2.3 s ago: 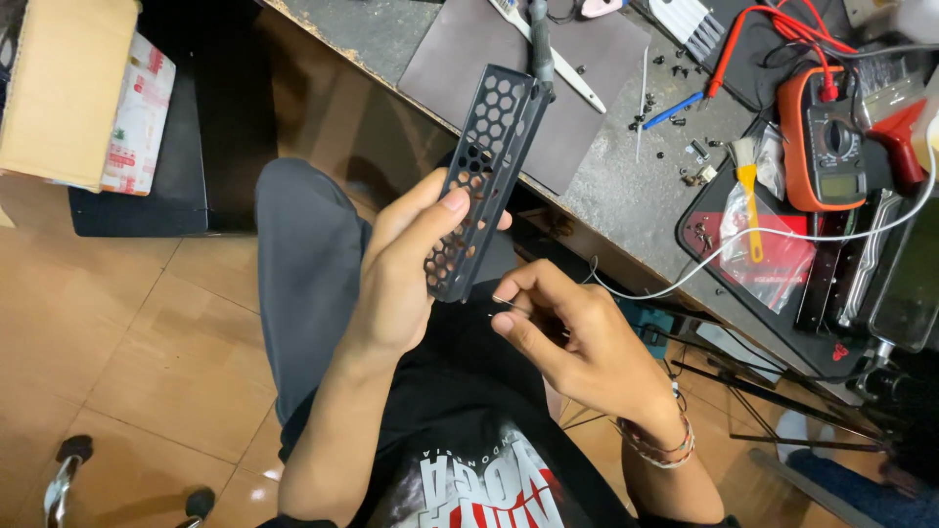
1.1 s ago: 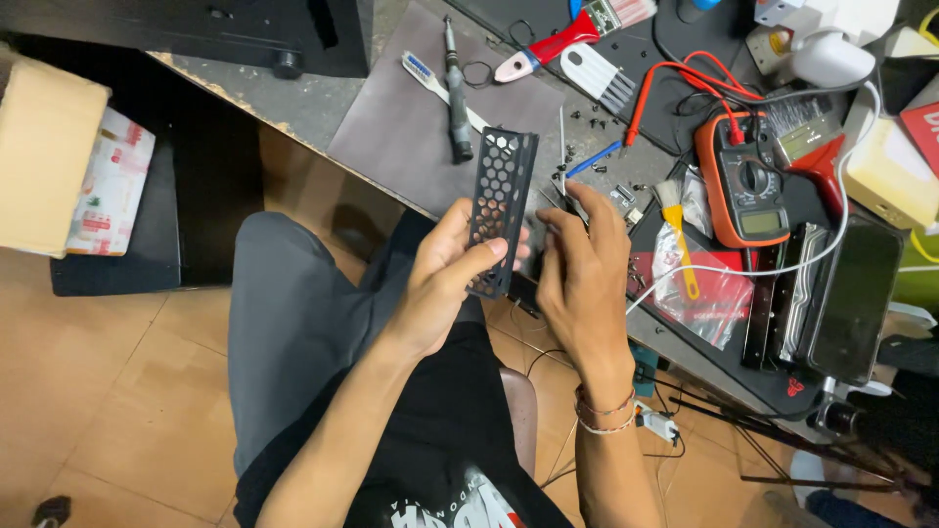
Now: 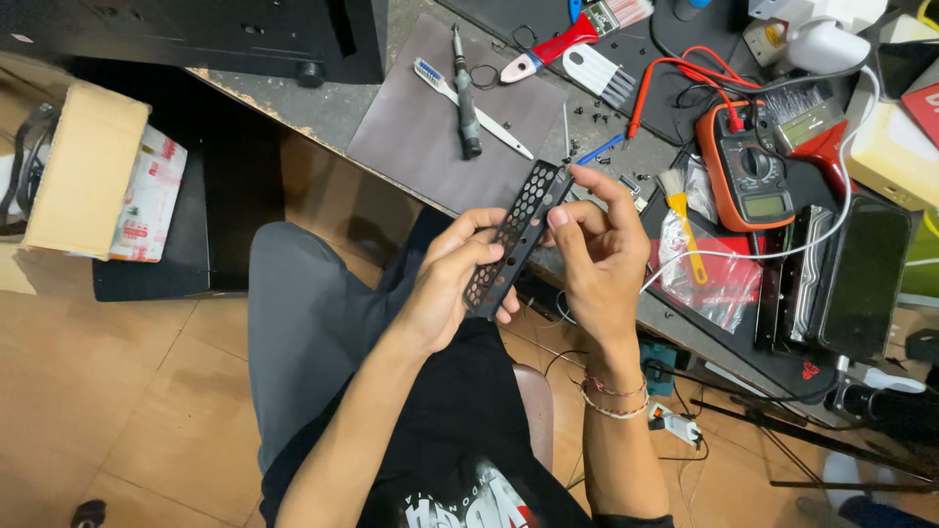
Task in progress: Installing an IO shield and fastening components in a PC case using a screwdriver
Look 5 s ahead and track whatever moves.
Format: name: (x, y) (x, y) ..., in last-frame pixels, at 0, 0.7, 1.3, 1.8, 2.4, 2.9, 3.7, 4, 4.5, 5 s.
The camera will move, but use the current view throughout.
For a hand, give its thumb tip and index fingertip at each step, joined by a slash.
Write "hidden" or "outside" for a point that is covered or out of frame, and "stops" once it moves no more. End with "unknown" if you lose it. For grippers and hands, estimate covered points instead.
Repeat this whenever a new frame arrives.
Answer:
black honeycomb metal bracket: (518, 239) (434, 220) (374, 233) (416, 227) (373, 203) (380, 216) (390, 202) (400, 190) (418, 165) (422, 169)
left hand: (498, 250)/(511, 225) (398, 250)/(394, 216) (342, 256)/(355, 231) (387, 265)/(401, 227) (379, 306)/(353, 233) (393, 313)/(373, 250) (380, 291)/(371, 232) (338, 273)/(374, 212) (324, 208)/(355, 176) (331, 216)/(356, 184)
right hand: (556, 212)/(578, 169) (488, 205)/(507, 170) (416, 197)/(430, 166) (448, 177)/(465, 135) (396, 153)/(408, 111) (395, 131)/(389, 113) (428, 121)/(428, 102) (461, 121)/(461, 102) (462, 139)/(509, 130) (467, 142)/(513, 138)

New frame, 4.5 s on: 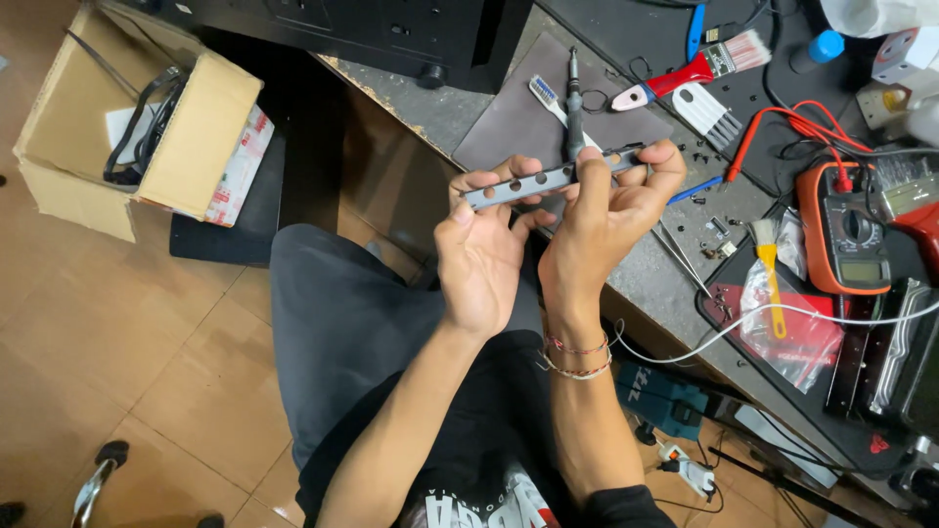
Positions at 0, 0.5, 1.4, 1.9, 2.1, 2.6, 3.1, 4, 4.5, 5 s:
black honeycomb metal bracket: (552, 179) (559, 185) (595, 179) (639, 191) (641, 190) (618, 214) (602, 255) (600, 292) (601, 311) (601, 315)
slim metal scissors: (688, 268) (688, 268) (688, 268) (688, 268) (688, 268) (688, 268) (694, 228) (706, 275) (708, 284) (701, 288)
left hand: (463, 208)/(493, 181) (472, 218)/(497, 189) (497, 202)/(492, 197) (539, 199)/(539, 196) (542, 199)/(543, 196) (564, 154)/(568, 143) (614, 195)/(625, 170) (644, 258)/(638, 241) (646, 271)/(644, 257) (645, 276)/(645, 279)
right hand: (593, 160)/(641, 159) (601, 164)/(648, 167) (645, 198)/(683, 218) (680, 216)/(716, 247) (682, 215)/(720, 242) (708, 253)/(692, 245) (685, 237)/(689, 230) (673, 287)/(660, 259) (671, 298)/(658, 262) (671, 294)/(665, 266)

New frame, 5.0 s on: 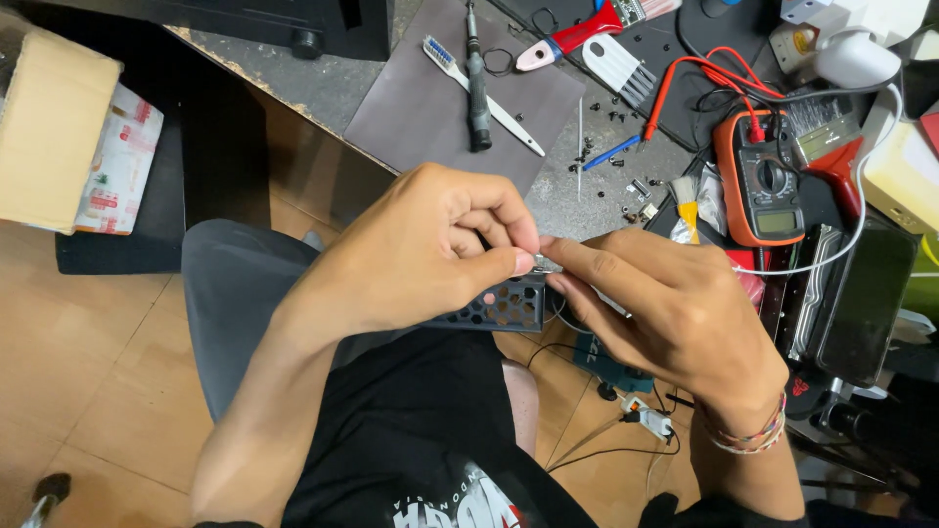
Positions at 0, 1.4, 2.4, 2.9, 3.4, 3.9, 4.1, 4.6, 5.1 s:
black honeycomb metal bracket: (484, 309) (487, 314) (491, 332) (505, 331) (508, 322) (478, 312) (481, 309) (492, 310) (496, 303)
slim metal scissors: (569, 276) (547, 274) (538, 293) (541, 296) (547, 287) (567, 272) (579, 278) (574, 275) (588, 268)
left hand: (527, 261)/(528, 265) (519, 266)/(520, 250) (510, 283)/(516, 262) (509, 277)/(517, 264) (511, 267)/(520, 258) (506, 267)/(501, 252) (517, 264)/(508, 250) (525, 263)/(518, 253) (552, 259)/(538, 253)
right hand: (560, 277)/(550, 248) (576, 277)/(546, 268) (584, 286)/(546, 285) (569, 297)/(550, 293) (559, 291)/(544, 284) (556, 286)/(549, 267) (563, 279)/(548, 269) (564, 278)/(553, 264) (557, 269)/(557, 255)

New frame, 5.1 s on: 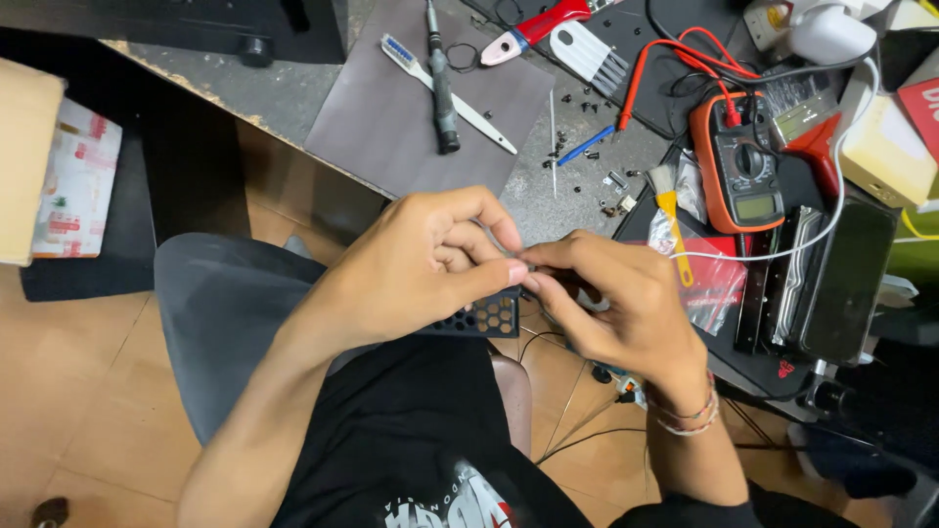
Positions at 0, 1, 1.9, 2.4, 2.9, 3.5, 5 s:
black honeycomb metal bracket: (467, 317) (527, 253) (489, 270) (497, 263) (484, 271) (519, 251) (612, 223)
slim metal scissors: (558, 279) (566, 235) (590, 239) stops
left hand: (522, 268)/(508, 262) (540, 218)/(541, 210) (482, 183)/(481, 171) (608, 519)/(634, 355) unknown
right hand: (529, 276)/(529, 262) (592, 234)/(581, 218) (527, 267)/(543, 205) (532, 274)/(546, 205) (515, 250)/(534, 205) (542, 255)/(563, 217) (694, 245)/(703, 244)

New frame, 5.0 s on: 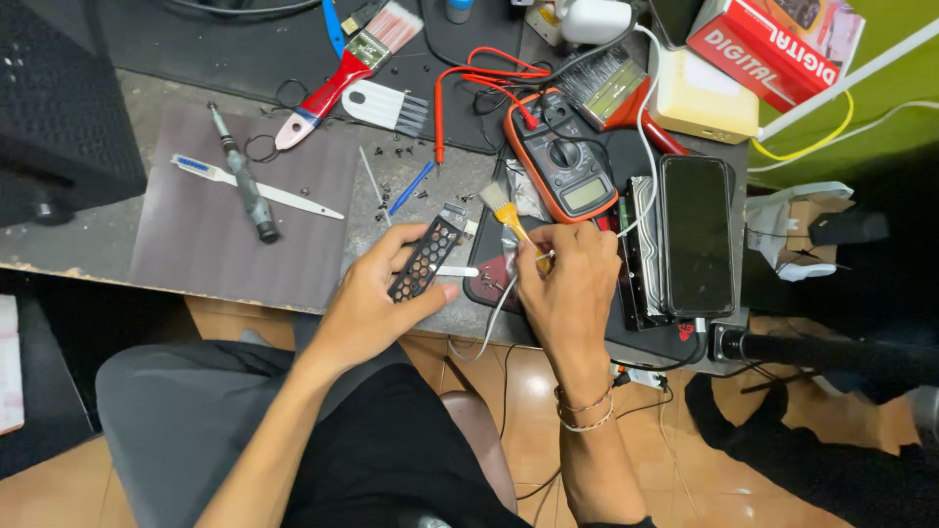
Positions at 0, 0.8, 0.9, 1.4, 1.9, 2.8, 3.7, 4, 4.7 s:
black honeycomb metal bracket: (425, 258) (361, 245) (354, 245) (352, 249) (351, 253) (289, 308) (297, 326) (307, 323) (307, 316)
blue plastic pry tool: (411, 188) (411, 188) (411, 188) (404, 202) (416, 170) (380, 314) (379, 327) (380, 327) (375, 318)
left hand: (452, 292)/(440, 233) (387, 265)/(352, 211) (379, 266)/(344, 212) (376, 267)/(344, 215) (380, 281)/(329, 203) (236, 343)/(299, 251) (240, 363)/(331, 274) (247, 358)/(333, 275) (256, 341)/(333, 277)
right hand: (526, 248)/(534, 244) (446, 220)/(431, 197) (429, 213)/(407, 199) (398, 201)/(397, 198) (401, 177)/(397, 176) (326, 323)/(317, 313) (317, 345)/(341, 353) (314, 343)/(346, 351) (316, 337)/(343, 335)

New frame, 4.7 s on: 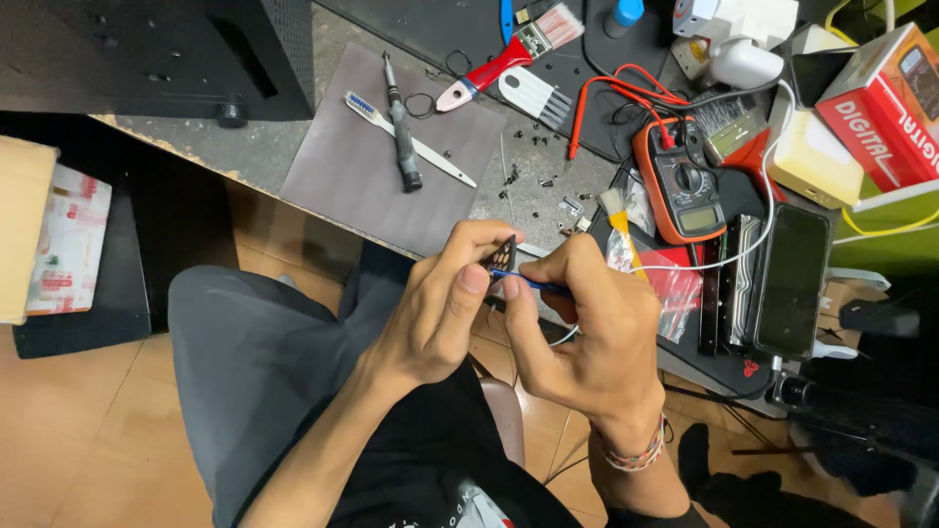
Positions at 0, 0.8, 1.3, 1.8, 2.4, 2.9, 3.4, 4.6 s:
black honeycomb metal bracket: (500, 261) (500, 300) (482, 312) (449, 334) (460, 337) (464, 335) (442, 358) (477, 297)
blue plastic pry tool: (530, 282) (521, 286) (515, 283) (503, 284) (523, 291) (497, 307) (505, 309) (489, 275)
left hand: (475, 269)/(512, 235) (498, 274)/(509, 314) (498, 269)/(490, 338) (492, 267)/(526, 343) (500, 285)/(479, 360) (496, 289)/(471, 362) (497, 290)/(507, 375) (462, 263)/(509, 285)
right hand: (516, 280)/(536, 285) (534, 289)/(554, 287) (548, 287)/(540, 292) (542, 275)/(515, 272) (516, 305)/(570, 306) (515, 318)/(553, 317) (520, 322)/(561, 317) (500, 285)/(530, 307)

